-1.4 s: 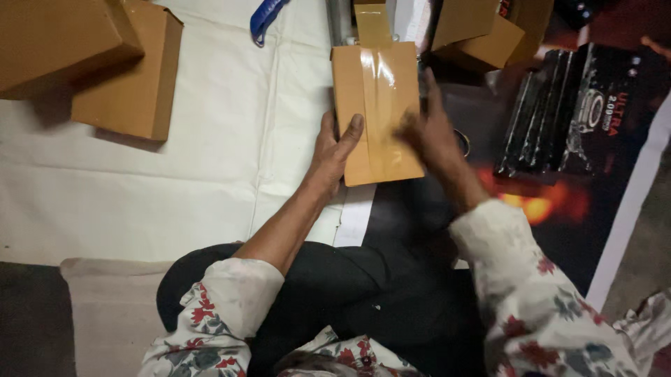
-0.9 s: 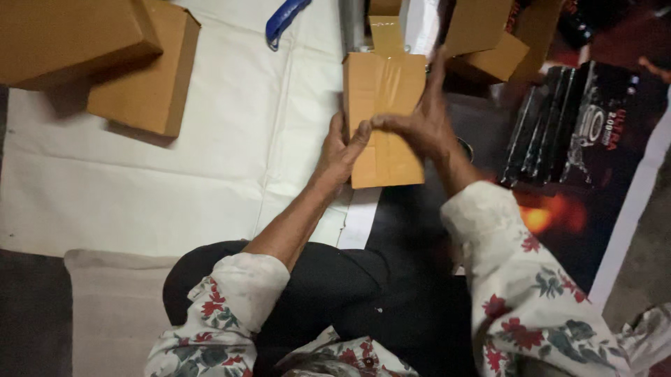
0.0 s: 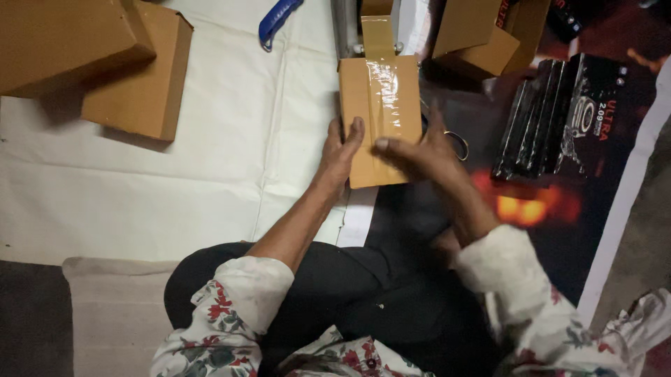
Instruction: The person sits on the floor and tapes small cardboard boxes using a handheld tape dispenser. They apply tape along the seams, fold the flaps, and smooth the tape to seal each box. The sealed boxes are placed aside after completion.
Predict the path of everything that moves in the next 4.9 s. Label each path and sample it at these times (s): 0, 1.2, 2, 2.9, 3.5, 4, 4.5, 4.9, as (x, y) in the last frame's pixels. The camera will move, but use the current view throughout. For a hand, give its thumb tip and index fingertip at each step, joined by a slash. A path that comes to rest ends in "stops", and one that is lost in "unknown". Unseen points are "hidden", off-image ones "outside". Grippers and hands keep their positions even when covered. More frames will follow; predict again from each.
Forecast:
left hand: (358, 120)/(351, 113) (360, 122)/(355, 116) (364, 120)/(358, 114) (368, 122)/(357, 109) (360, 117)/(358, 113) (363, 121)/(357, 115) (368, 125)/(357, 116) (333, 82)/(368, 89)
right hand: (381, 140)/(439, 99) (403, 63)/(393, 71) (388, 78)/(427, 65) (371, 58)/(374, 54) (387, 103)/(390, 107) (382, 174)/(390, 147) (386, 100)/(381, 96) (391, 106)/(383, 98)

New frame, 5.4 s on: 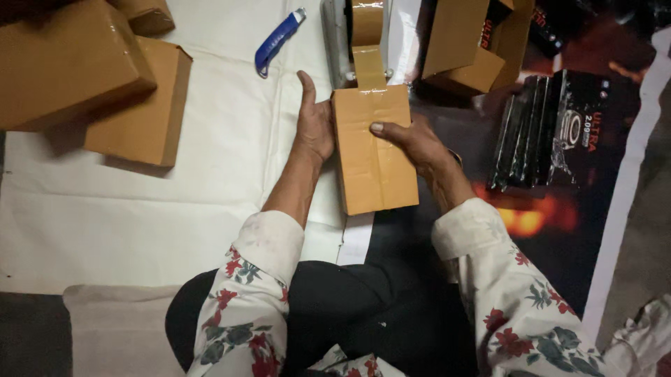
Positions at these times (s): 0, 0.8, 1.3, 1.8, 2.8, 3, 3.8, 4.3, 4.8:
small brown cardboard box: (375, 149) (368, 153) (365, 160) (365, 169) (366, 176) (367, 174) (365, 173) (355, 209) (363, 231)
left hand: (298, 76)/(361, 89) (378, 81)/(373, 95) (377, 93)/(371, 103) (367, 87)/(372, 98) (374, 90)/(367, 107) (378, 87)/(371, 103) (369, 98)/(362, 108) (359, 157)/(350, 165) (372, 214)/(368, 212)
right hand: (377, 128)/(374, 112) (371, 144)/(383, 111) (367, 149)/(381, 114) (363, 159)/(380, 124) (368, 162)/(373, 135) (370, 159)/(373, 133) (365, 158)/(370, 137) (359, 219)/(369, 174) (362, 249)/(376, 218)

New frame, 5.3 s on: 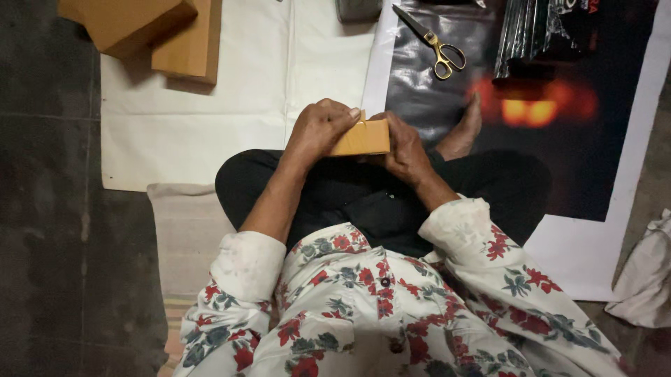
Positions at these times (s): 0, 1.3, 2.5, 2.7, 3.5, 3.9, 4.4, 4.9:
small brown cardboard box: (355, 138) (355, 139) (376, 121) (380, 131) (375, 146) (380, 146) (378, 142) (379, 139)
left hand: (350, 115)/(348, 117) (360, 160)/(358, 124) (317, 108)/(323, 123) (327, 112)/(326, 126) (338, 109)/(331, 118) (337, 110)/(332, 116) (335, 108)/(331, 113) (358, 115)/(332, 113)
right hand: (359, 155)/(370, 126) (356, 155)/(369, 125) (438, 112)/(443, 101) (438, 94)/(440, 89) (380, 102)/(412, 67) (362, 100)/(389, 65) (435, 85)/(429, 88) (425, 84)/(428, 106)

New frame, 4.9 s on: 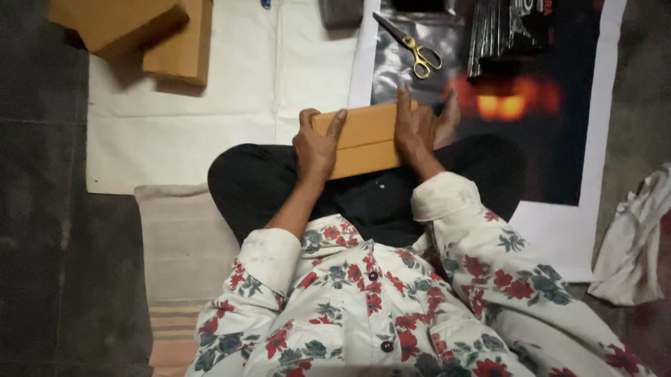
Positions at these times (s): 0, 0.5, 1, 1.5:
small brown cardboard box: (363, 140) (375, 134) (352, 140) (349, 123)
left hand: (342, 115)/(319, 116) (296, 131)/(310, 110) (294, 135)/(285, 114) (295, 110)/(301, 124)
right hand: (403, 88)/(407, 111) (485, 99)/(432, 84) (409, 102)/(396, 93) (409, 83)/(397, 82)

